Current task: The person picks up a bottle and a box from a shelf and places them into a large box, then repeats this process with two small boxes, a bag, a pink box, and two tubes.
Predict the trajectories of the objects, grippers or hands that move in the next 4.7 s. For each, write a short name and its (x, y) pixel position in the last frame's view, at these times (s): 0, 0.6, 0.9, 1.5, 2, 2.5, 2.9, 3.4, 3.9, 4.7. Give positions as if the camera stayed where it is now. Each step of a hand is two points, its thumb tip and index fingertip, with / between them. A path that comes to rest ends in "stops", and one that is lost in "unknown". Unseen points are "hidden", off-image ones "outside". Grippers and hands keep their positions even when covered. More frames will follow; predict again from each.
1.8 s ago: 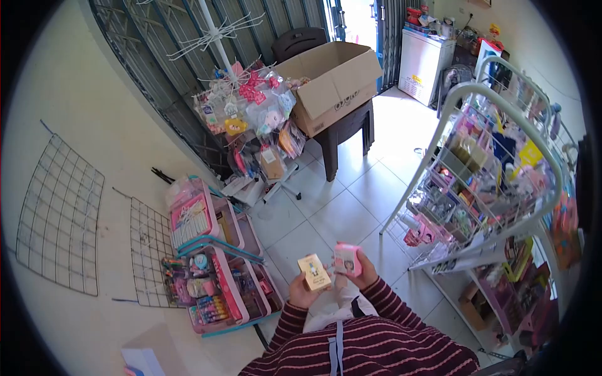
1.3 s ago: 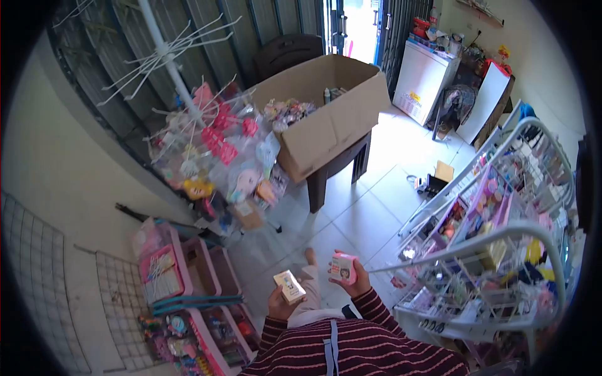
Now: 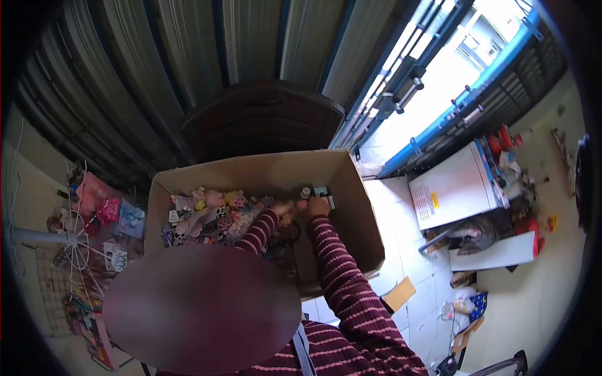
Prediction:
left hand: (292, 207)/(289, 208) (295, 203)/(291, 198) (289, 209)/(293, 198) outside unknown
right hand: (298, 207)/(309, 206) (298, 209)/(301, 211) (306, 207)/(307, 205) (149, 368)/(138, 361) unknown

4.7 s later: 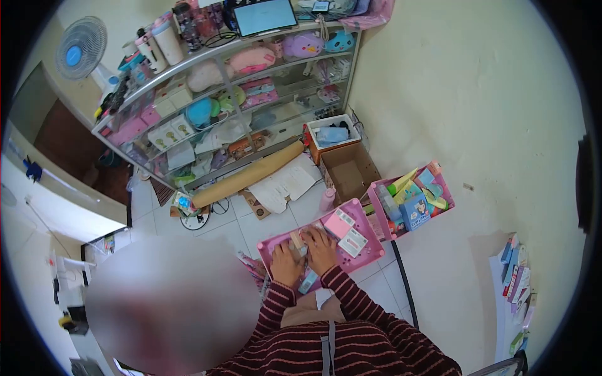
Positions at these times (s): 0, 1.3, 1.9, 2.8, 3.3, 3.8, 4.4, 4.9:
tan box with pink picture and white label: (291, 254) outside outside hidden hidden hidden hidden hidden
tan box with pink picture and white label: (303, 237) outside outside hidden hidden hidden hidden hidden
left hand: (302, 260)/(287, 243) outside outside unknown
right hand: (309, 251)/(305, 235) outside outside unknown

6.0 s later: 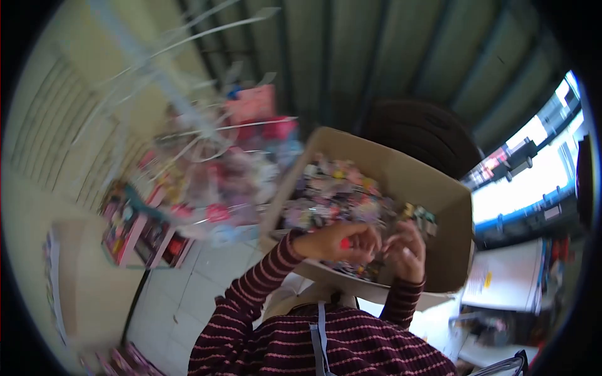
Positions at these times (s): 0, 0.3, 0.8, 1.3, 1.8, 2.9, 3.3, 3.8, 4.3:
left hand: (366, 259)/(374, 245) (166, 304)/(176, 298) (134, 363)/(131, 354) outside/(124, 375) outside unknown
right hand: (406, 252)/(399, 226) (211, 294)/(202, 285) (128, 312)/(129, 314) (96, 335)/(97, 338) (105, 364)/(107, 366) unknown

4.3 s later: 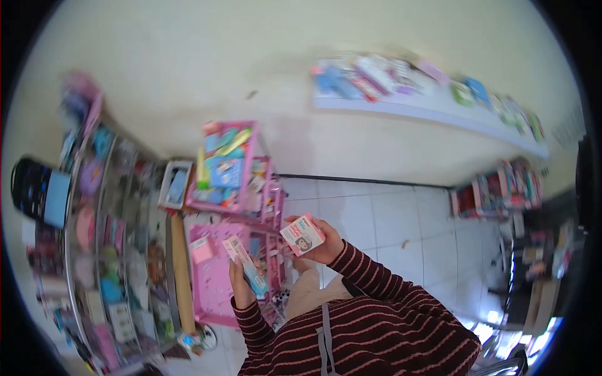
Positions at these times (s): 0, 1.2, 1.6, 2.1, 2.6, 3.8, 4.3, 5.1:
long pink and blue box: (245, 265) (516, 274) (527, 271) (546, 271) (549, 273) (558, 291) (549, 308) hidden
white and pink box with a face picture: (302, 235) (513, 305) (520, 298) (543, 294) (544, 298) (543, 316) (540, 318) (530, 322)
left hand: (238, 260)/(246, 254) (522, 269)/(517, 277) (531, 268)/(528, 274) (549, 269)/(546, 274) (552, 273)/(549, 275) (559, 292)/(559, 290) (549, 309)/(549, 308) (548, 311)/(549, 309)
right hand: (315, 216)/(288, 220) (514, 312)/(517, 302) (520, 304)/(522, 296) (544, 300)/(545, 293) (544, 303)/(545, 298) (544, 316)/(544, 314) (541, 319)/(540, 318) (528, 323)/(530, 319)

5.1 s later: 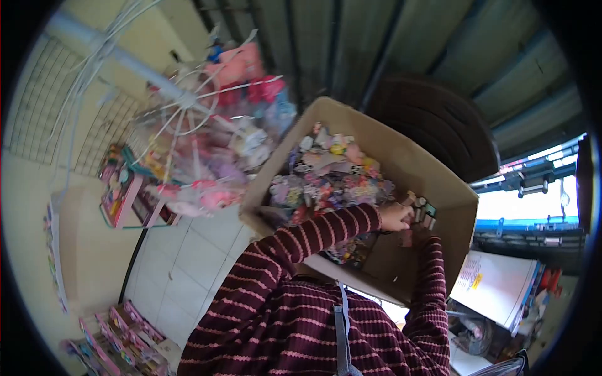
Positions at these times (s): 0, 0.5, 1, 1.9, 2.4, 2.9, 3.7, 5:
clear bag with blue item and pink tag: hidden hidden (224, 263) (264, 233) (260, 235) (222, 277) (136, 261) (157, 215)
left hand: (405, 228)/(413, 214) (266, 235)/(276, 231) (196, 257)/(202, 259) (253, 229)/(252, 229) (256, 234)/(257, 236) (207, 238)/(217, 251) (139, 251)/(143, 241) (158, 207)/(163, 193)
right hand: (407, 237)/(409, 223) (338, 266)/(342, 254) (232, 295)/(242, 291) (263, 238)/(272, 241) (259, 242)/(256, 242) (208, 278)/(209, 277) (145, 279)/(155, 288) (174, 205)/(192, 211)

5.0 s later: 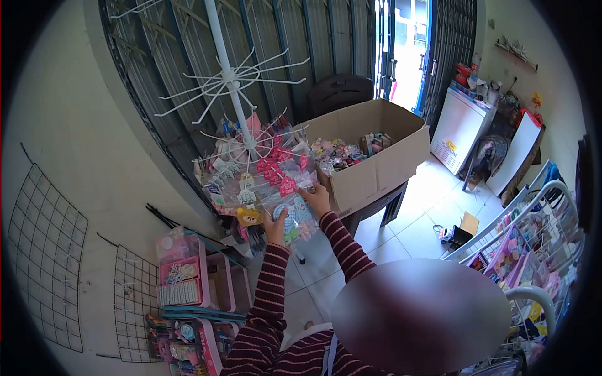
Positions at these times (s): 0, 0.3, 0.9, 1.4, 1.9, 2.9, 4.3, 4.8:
left hand: (286, 209)/(278, 203) (283, 207)/(274, 203) (281, 253)/(276, 250) (384, 357)/(384, 346) unknown
right hand: (297, 189)/(306, 192) (289, 185)/(304, 187) (325, 218)/(341, 210) outside unknown

